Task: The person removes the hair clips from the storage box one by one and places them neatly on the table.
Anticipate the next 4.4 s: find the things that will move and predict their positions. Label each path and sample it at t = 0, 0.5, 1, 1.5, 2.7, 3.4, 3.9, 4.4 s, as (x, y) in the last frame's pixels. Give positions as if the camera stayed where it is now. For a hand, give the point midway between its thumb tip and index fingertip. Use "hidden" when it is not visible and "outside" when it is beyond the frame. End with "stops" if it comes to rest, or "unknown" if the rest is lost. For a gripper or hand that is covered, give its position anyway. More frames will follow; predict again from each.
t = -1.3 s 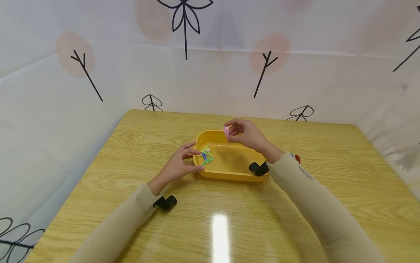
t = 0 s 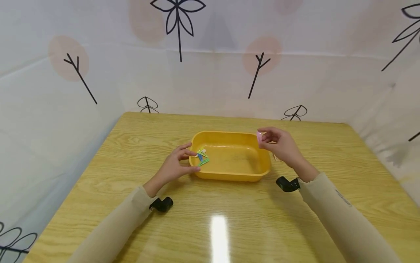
pink hair clip: (259, 137) (269, 141) (282, 143) (289, 148) (298, 159) stops
right hand: (264, 139) (275, 141) (287, 142) (296, 146) (305, 158) (305, 158) (306, 156) (308, 144)

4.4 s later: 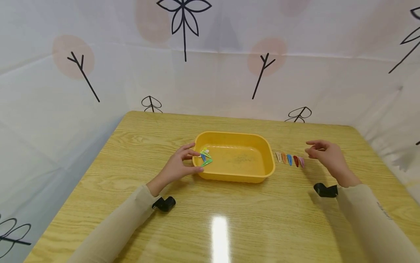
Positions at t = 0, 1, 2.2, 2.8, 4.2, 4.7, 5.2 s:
right hand: (313, 146) (295, 134) (256, 129) (236, 137) (215, 151) (211, 153) (212, 154)

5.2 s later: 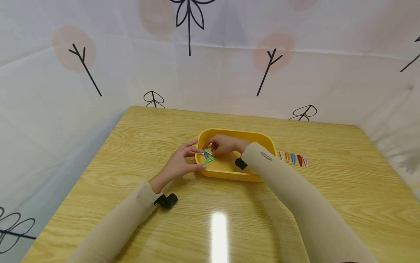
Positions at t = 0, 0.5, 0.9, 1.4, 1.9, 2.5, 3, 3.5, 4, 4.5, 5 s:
light green hair clip: (209, 151) (210, 148) (211, 140) (218, 135) (231, 129) (247, 136) (259, 140) (273, 143) (284, 145) (300, 149) (310, 154)
right hand: (215, 152) (216, 149) (216, 141) (221, 135) (235, 129) (251, 136) (263, 139) (278, 143) (289, 146) (304, 150) (315, 155)

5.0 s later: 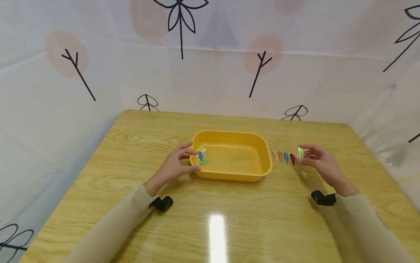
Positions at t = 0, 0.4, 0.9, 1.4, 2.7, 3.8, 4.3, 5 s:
right hand: (305, 153) (310, 156) (311, 158) (311, 160) (311, 161) (310, 138) (298, 131) (277, 126)

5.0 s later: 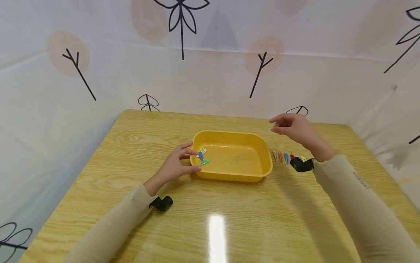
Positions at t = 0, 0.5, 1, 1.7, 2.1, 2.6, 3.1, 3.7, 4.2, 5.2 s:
blue hair clip: (201, 156) (201, 156) (201, 156) (201, 156) (201, 156) (201, 156) (201, 155) (205, 154) (205, 151) (212, 137)
right hand: (278, 127) (254, 129) (237, 136) (218, 143) (212, 151) (208, 154) (207, 155) (210, 155) (211, 152) (216, 139)

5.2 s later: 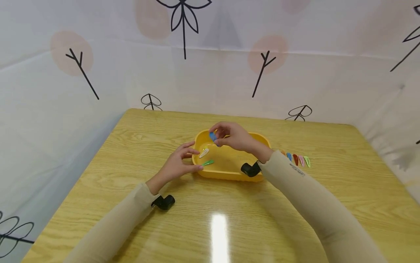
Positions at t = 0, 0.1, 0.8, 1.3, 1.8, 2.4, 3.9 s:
blue hair clip: (213, 137) (215, 135) (236, 140) (251, 141) (267, 142) (283, 145) (314, 158)
right hand: (218, 138) (220, 137) (240, 141) (257, 141) (272, 142) (287, 144) (320, 156)

